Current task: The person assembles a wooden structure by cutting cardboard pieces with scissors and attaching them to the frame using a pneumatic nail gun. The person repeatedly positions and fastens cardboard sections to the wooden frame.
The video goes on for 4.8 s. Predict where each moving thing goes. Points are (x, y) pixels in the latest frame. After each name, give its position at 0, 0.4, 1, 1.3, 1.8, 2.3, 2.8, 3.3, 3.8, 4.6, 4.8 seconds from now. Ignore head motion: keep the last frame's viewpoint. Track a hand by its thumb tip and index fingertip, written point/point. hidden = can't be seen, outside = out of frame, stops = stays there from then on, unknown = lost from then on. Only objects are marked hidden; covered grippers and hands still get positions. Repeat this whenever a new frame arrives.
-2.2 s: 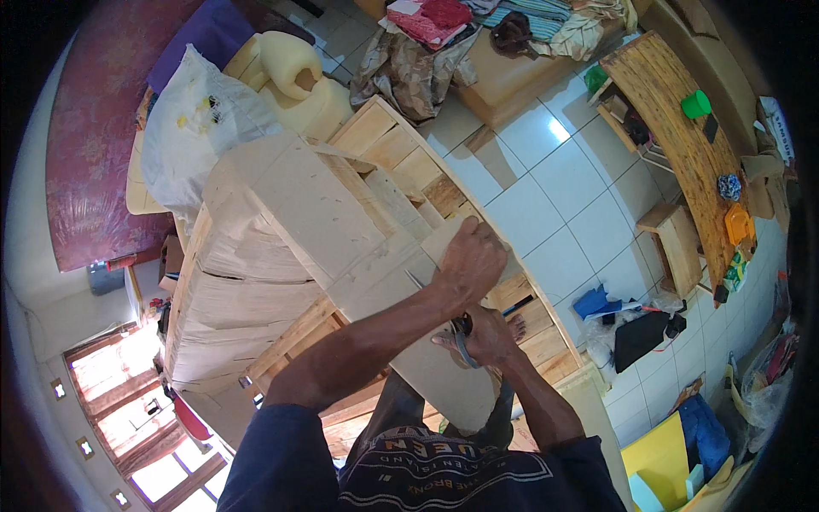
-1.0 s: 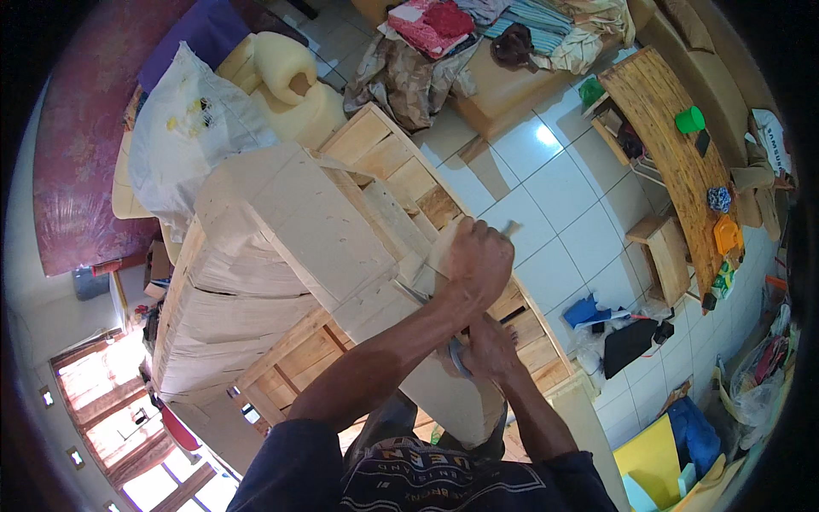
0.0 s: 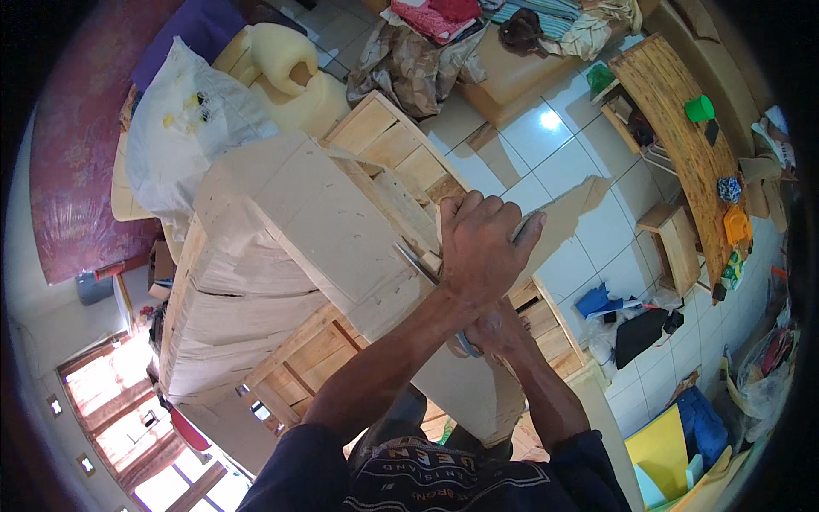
large metal scissors: (433, 280) (428, 269) (364, 162) (350, 153) (406, 162) (569, 369) (500, 398) stops
blue pneumatic nail gun with green hose: hidden hidden hidden hidden hidden hidden (473, 389) (457, 376) (455, 377) (465, 401) (468, 402)
narrow cardboard strip: (544, 230) (557, 243) (263, 110) (295, 121) (292, 122) (312, 45) (560, 321) (520, 362) stops
left hand: (537, 224)/(517, 227) (545, 221)/(521, 226) (212, 130)/(206, 142) (223, 144)/(221, 157) (221, 147)/(219, 160) (263, 167)/(256, 169) (583, 382)/(585, 369) (527, 379)/(503, 359) (509, 364)/(498, 330) (443, 290)/(434, 282) (447, 292)/(438, 284)
right hand: (452, 319)/(457, 297) (435, 320)/(452, 281) (360, 199)/(385, 163) (350, 191)/(367, 152) (397, 187)/(420, 166) (549, 381)/(572, 379) (492, 400)/(496, 404) (464, 392)/(476, 392) (449, 386)/(463, 384) (451, 424)/(475, 407) (453, 426)/(475, 411)

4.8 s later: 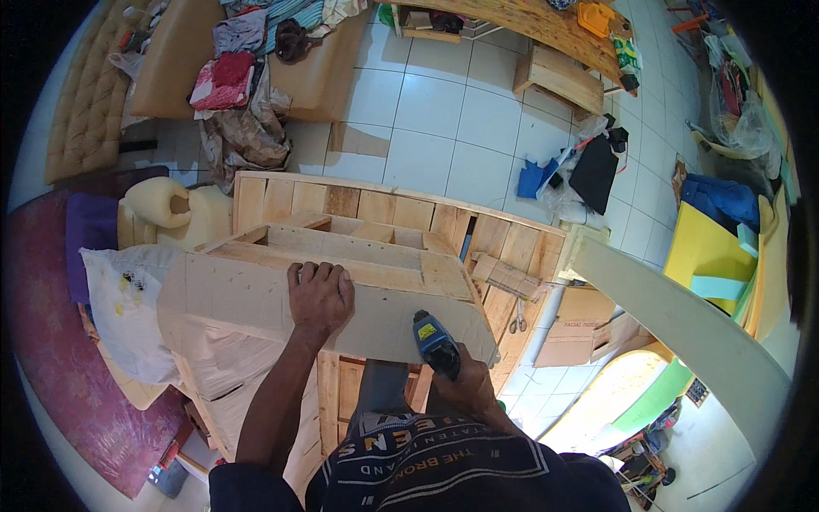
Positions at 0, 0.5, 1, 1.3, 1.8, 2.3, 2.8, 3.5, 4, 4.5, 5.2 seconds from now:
large metal scissors: (518, 316) (518, 316) (518, 316) (518, 316) (518, 316) (518, 316) (518, 316) (506, 306) (578, 318) hidden hidden
blue pneumatic nail gun with green hose: (436, 344) (462, 351) (484, 371) (485, 375) (530, 397) (515, 431) (516, 437) (451, 423) (454, 400) stops
left hand: (343, 277)/(339, 275) (340, 275)/(333, 273) (333, 272)/(326, 272) (328, 267)/(320, 267) (310, 257)/(302, 257) (440, 327)/(432, 300) (504, 323)/(489, 320) (503, 288)/(500, 282) (589, 326)/(587, 312) unknown
right hand: (437, 372)/(448, 347) (463, 380)/(473, 358) (481, 396)/(490, 375) (483, 399)/(494, 373) (526, 413)/(533, 404) (513, 445)/(520, 438) (517, 444)/(520, 443) (469, 430)/(473, 426) (489, 366)/(491, 367) (498, 368)/(503, 372) (496, 363)/(499, 366)

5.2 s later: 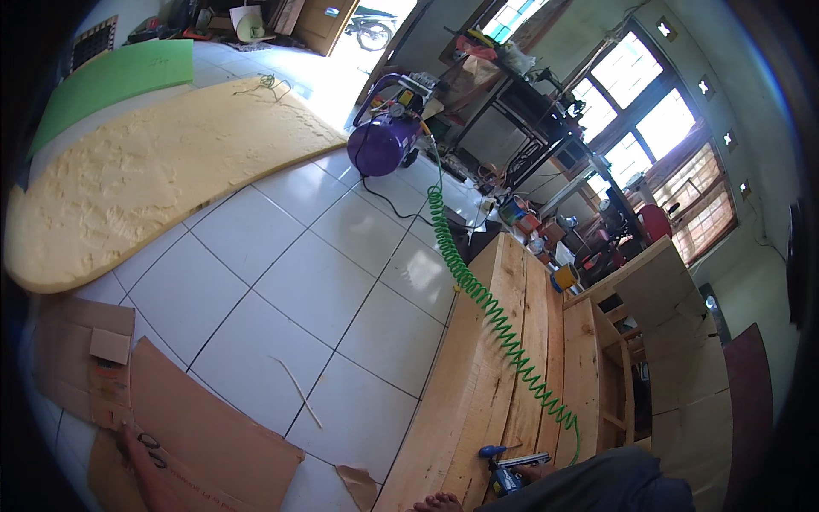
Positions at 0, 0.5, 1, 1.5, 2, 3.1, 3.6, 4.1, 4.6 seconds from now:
large metal scissors: hidden hidden (130, 455) outside (176, 475) hidden (662, 59) (684, 171) (653, 228)
blue pneumatic nail gun with green hose: (514, 474) (507, 469) hidden hidden hidden (753, 357) (754, 302) (752, 296) (712, 308)
flattened cardboard sheet with flaps: (87, 358) (86, 356) (84, 354) (151, 412) (155, 402) outside (688, 134) (692, 222) (650, 268)
right hand: outside outside/(416, 511) outside/(416, 510) outside/(414, 511) (426, 510)/(417, 505) (753, 352)/(748, 356) (753, 292)/(749, 297) (750, 287)/(747, 294) (709, 299)/(708, 303)

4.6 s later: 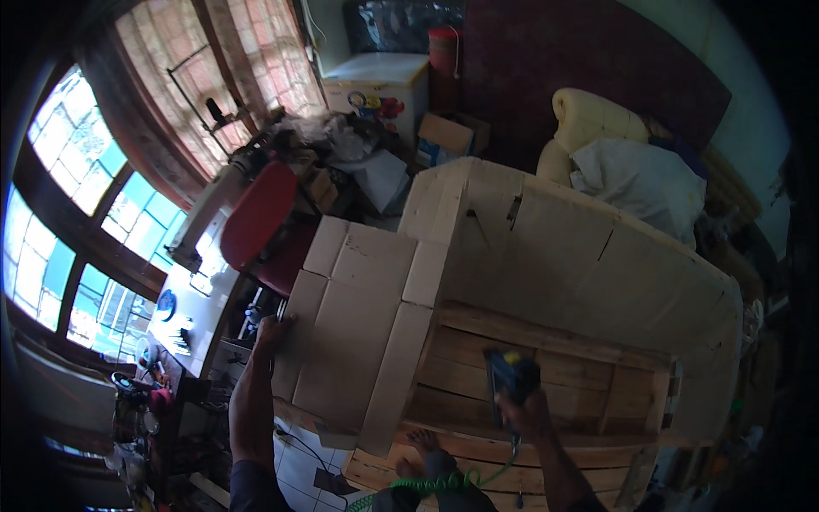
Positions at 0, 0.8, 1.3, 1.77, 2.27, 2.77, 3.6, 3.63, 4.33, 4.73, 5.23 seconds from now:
large metal scissors: (279, 314) (345, 344) (359, 355) (356, 372) (362, 355) (357, 370) (358, 427) (357, 427) (348, 426) (337, 435) (362, 434)
blue pneumatic nail gun with green hose: (511, 380) (483, 275) (448, 249) (430, 242) (427, 236) (421, 245) (419, 324) (418, 324) (386, 400) (386, 428) (450, 290)
flattened cardboard sheet with flaps: (354, 330) (414, 344) (427, 348) (429, 349) (427, 345) (428, 352) (413, 389) (412, 390) (403, 382) (415, 384) (411, 363)
left hand: (296, 316)/(286, 323) (366, 335)/(353, 345) (381, 339)/(366, 348) (387, 344)/(373, 345) (379, 337)/(380, 330) (379, 355)/(375, 340) (378, 418)/(366, 410) (377, 417)/(365, 409) (358, 423)/(353, 420) (345, 418)/(345, 424) (401, 424)/(385, 386)
right hand: (498, 398)/(501, 398) (481, 288)/(488, 290) (447, 260)/(459, 262) (429, 250)/(442, 252) (427, 244)/(441, 249) (418, 255)/(433, 259) (416, 332)/(433, 339) (414, 335)/(431, 341) (381, 409)/(395, 406) (383, 441)/(396, 435) (443, 297)/(447, 311)

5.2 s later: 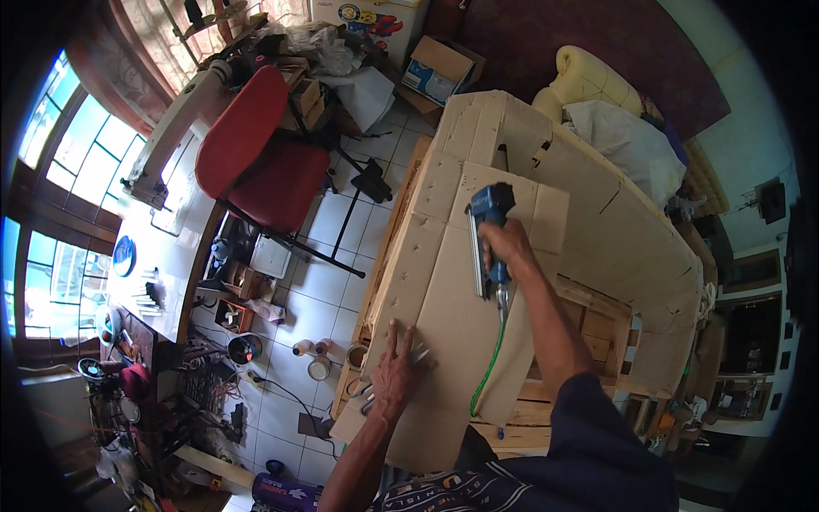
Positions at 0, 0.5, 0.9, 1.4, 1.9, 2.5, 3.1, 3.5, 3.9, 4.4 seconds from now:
large metal scissors: (388, 381) (387, 385) (390, 390) (389, 438) (390, 429) (350, 416) (429, 393) (421, 393) (377, 421) (345, 419)
blue pneumatic nail gun with green hose: (490, 224) (500, 271) (495, 404) (505, 417) (452, 390) (493, 384) (510, 198) (489, 218) (482, 258) (456, 329)
left hand: (428, 366)/(410, 326) (441, 377)/(409, 332) (442, 377)/(409, 334) (432, 421)/(423, 382) (402, 421)/(389, 412) (360, 410)/(350, 403) (455, 380)/(477, 355) (453, 388)/(472, 360) (389, 413)/(389, 394) (353, 417)/(351, 406)
right hand: (482, 231)/(486, 245) (492, 290)/(493, 298) (489, 416)/(492, 421) (499, 433)/(496, 432) (450, 411)/(453, 404) (482, 398)/(478, 393) (498, 199)/(501, 210) (481, 219)/(486, 233) (471, 271)/(474, 284) (445, 333)/(449, 336)

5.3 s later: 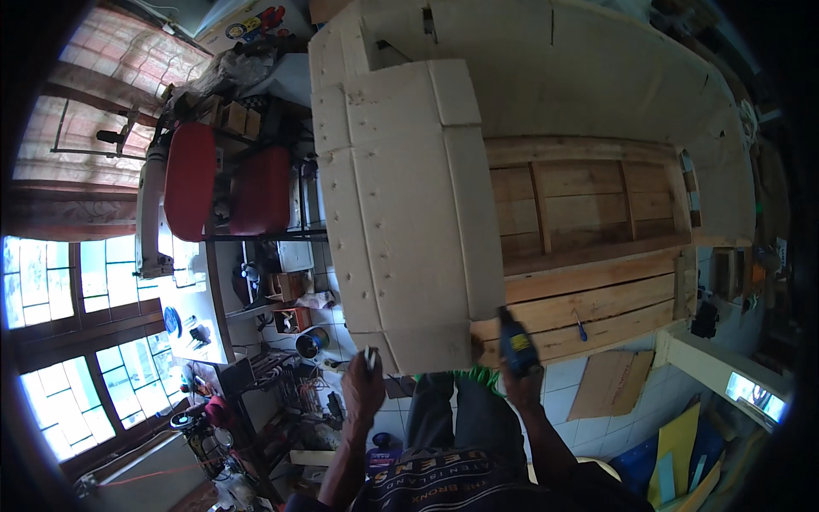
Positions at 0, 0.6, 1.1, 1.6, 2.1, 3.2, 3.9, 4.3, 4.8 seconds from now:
large metal scissors: (370, 365) (345, 273) (337, 273) (367, 284) (311, 340) (456, 376) (308, 341) (300, 269) (360, 259)
blue pneumatic nail gun with green hose: (517, 346) (539, 325) (529, 325) stops
left hand: (375, 355)/(370, 350) (354, 268)/(343, 250) (346, 263)/(337, 248) (375, 281)/(377, 266) (332, 311)/(335, 334) (365, 205)/(381, 177) (378, 280)/(417, 280) (400, 320)/(419, 331) (417, 266)/(440, 283)
right hand: (499, 364)/(507, 356) (530, 339)/(542, 324) (508, 355)/(524, 345) (549, 334)/(560, 322) (299, 365)/(317, 359) (424, 382)/(463, 384) (302, 329)/(321, 339) (299, 268)/(311, 276) (347, 239)/(351, 254)

